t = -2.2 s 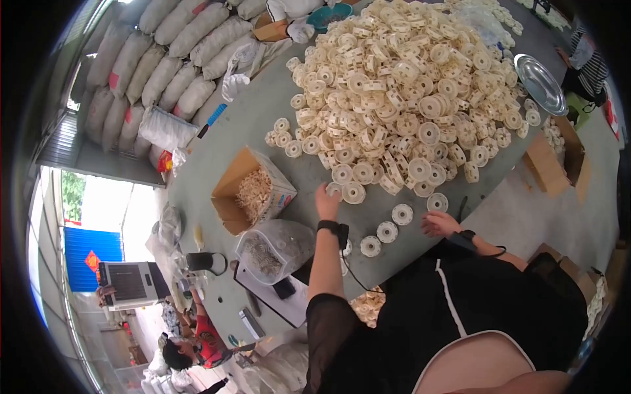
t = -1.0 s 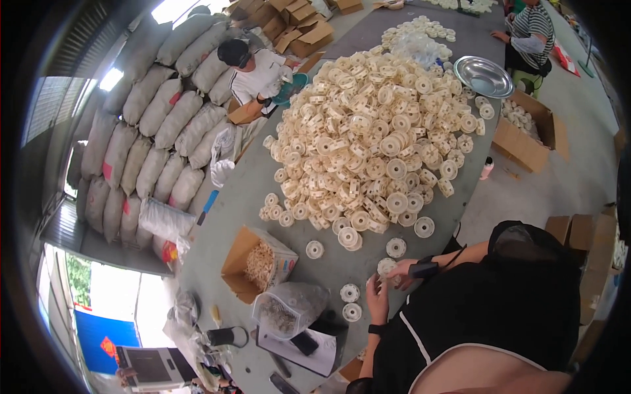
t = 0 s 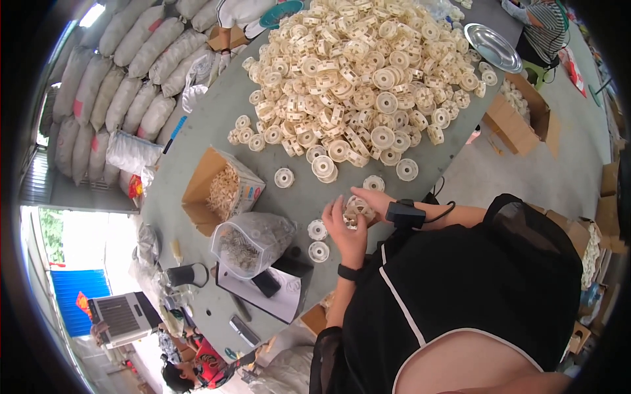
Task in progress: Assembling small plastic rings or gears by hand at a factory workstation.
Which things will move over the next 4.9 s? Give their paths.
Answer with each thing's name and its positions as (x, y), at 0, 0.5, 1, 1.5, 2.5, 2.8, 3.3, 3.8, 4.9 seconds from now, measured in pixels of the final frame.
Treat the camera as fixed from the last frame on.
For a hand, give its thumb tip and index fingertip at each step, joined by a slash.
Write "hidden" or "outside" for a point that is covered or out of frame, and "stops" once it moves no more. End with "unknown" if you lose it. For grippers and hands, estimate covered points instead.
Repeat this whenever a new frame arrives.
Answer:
cream plastic wheel: (360, 208) (360, 216) (358, 219) (357, 216) (356, 211) (362, 204) (368, 201) (362, 208) (374, 187)
left hand: (353, 212)/(341, 199) (353, 222)/(345, 209) (350, 222)/(340, 218) (345, 220)/(342, 220) (343, 223)/(349, 215) (346, 227)/(350, 222) (255, 244)/(239, 244) (363, 228)/(356, 219) (305, 187)/(295, 180)
right hand: (353, 188)/(346, 203) (350, 199)/(347, 216) (348, 204)/(344, 220) (345, 200)/(341, 215) (351, 222)/(342, 205) (359, 191)/(354, 197) (368, 187)/(365, 197) (357, 198)/(356, 208) (378, 173)/(374, 190)

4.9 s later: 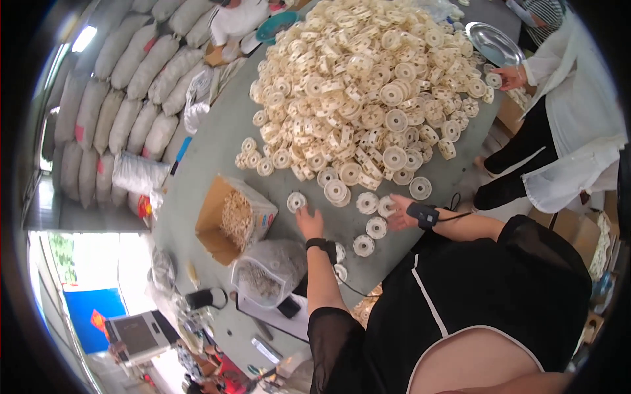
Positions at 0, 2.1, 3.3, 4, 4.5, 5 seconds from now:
cream plastic wheel: (297, 202) (390, 241) (380, 211) hidden hidden hidden
left hand: (317, 211)/(307, 205) (391, 244)/(382, 237) (383, 210)/(382, 206) (365, 217)/(367, 208) (358, 226)/(359, 223) (360, 236)/(365, 233)
right hand: (390, 193)/(386, 209) (377, 230)/(376, 236) (375, 196)/(378, 204) (367, 206)/(361, 194) (363, 200)/(371, 218) (382, 212)/(381, 226)

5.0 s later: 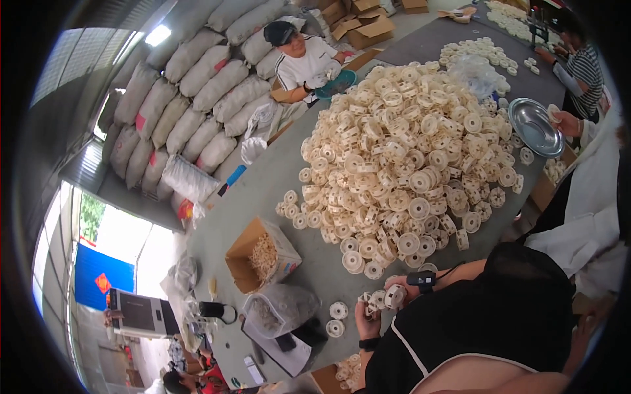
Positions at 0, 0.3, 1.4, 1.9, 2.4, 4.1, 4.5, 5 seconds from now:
left hand: (361, 303)/(366, 303) (380, 302)/(381, 305) (276, 316)/(264, 317) (369, 309)/(366, 306) (265, 271)/(269, 264) (385, 285)/(381, 279) (392, 292)/(387, 286) (387, 295)/(381, 290)
right hand: (386, 289)/(383, 300) (382, 291)/(378, 297) (397, 291)/(394, 301) (391, 304)/(384, 299) (387, 285)/(386, 295) (360, 299)/(358, 305) (378, 285)/(379, 286) (382, 284)/(382, 286)

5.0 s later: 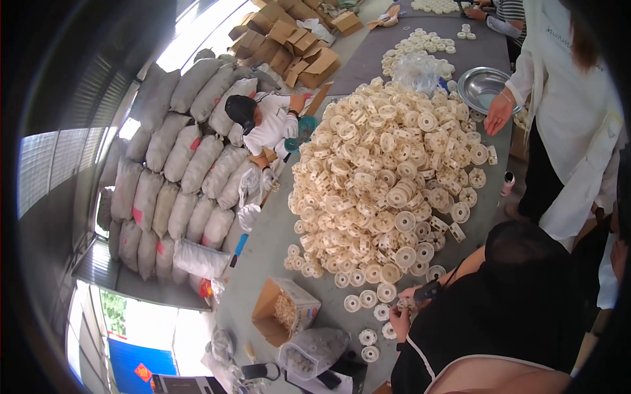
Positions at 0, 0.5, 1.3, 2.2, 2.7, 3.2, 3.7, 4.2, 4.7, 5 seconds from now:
cream plastic wheel: (405, 307) (403, 309) hidden (399, 312) (328, 315) (315, 327) (338, 305) (360, 283) hidden hidden
left hand: (407, 308)/(400, 305) (399, 314)/(397, 310) (401, 301)/(401, 298) (395, 319)/(396, 316) (323, 324)/(323, 320) (302, 329)/(302, 325) (338, 315)/(332, 310) (367, 287)/(363, 287) (400, 302)/(397, 298) (408, 304)/(402, 303)
right hand: (399, 299)/(401, 301) (394, 304)/(399, 303) (409, 268)/(414, 266) (390, 296)/(387, 309) (405, 292)/(411, 304) (407, 286)/(409, 296) (405, 291)/(409, 300) (406, 280)/(408, 291) (400, 289)/(398, 301) (398, 300)/(403, 302)

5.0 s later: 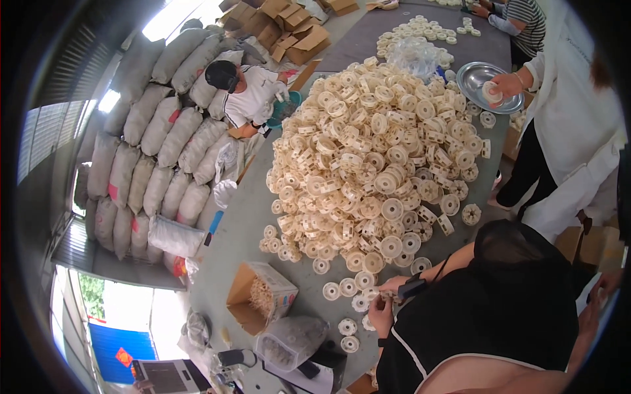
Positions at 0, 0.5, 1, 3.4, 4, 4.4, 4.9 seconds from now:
cream plastic wheel: hidden hidden hidden (387, 301) (254, 312) (296, 313) (348, 309)
cream plastic wheel: hidden hidden hidden (383, 286) (383, 279) (383, 277) (368, 296)
left hand: (386, 299)/(380, 297) (381, 308)/(371, 302) (384, 308)/(379, 308) (378, 304)/(379, 300) (241, 317)/(240, 311) (291, 290)/(293, 287) (343, 319)/(333, 319)
right hand: (376, 294)/(380, 296) (373, 295)/(373, 307) (370, 312)/(372, 318) (377, 284)/(375, 291) (377, 267)/(376, 280) (379, 262)/(376, 280) (371, 284)/(376, 301)

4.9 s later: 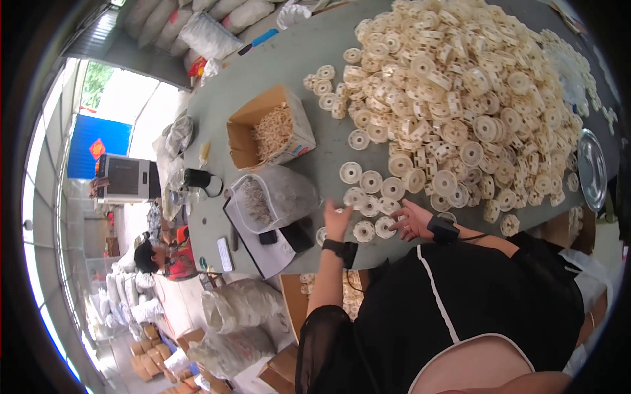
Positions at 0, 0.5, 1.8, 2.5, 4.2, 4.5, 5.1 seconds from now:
cream plastic wheel: (354, 198) (340, 189) (340, 189) hidden hidden hidden hidden
left hand: (349, 206)/(339, 198) (244, 206)/(234, 199) (401, 196)/(398, 190) (401, 216)/(395, 211) (394, 202)/(397, 198) (400, 220)/(396, 209) (414, 232)/(406, 217)
right hand: (405, 200)/(392, 217) (402, 211)/(392, 223) (417, 195)/(406, 196) (415, 204)/(417, 192) (421, 209)/(413, 212) (397, 226)/(392, 214) (400, 207)/(396, 213)

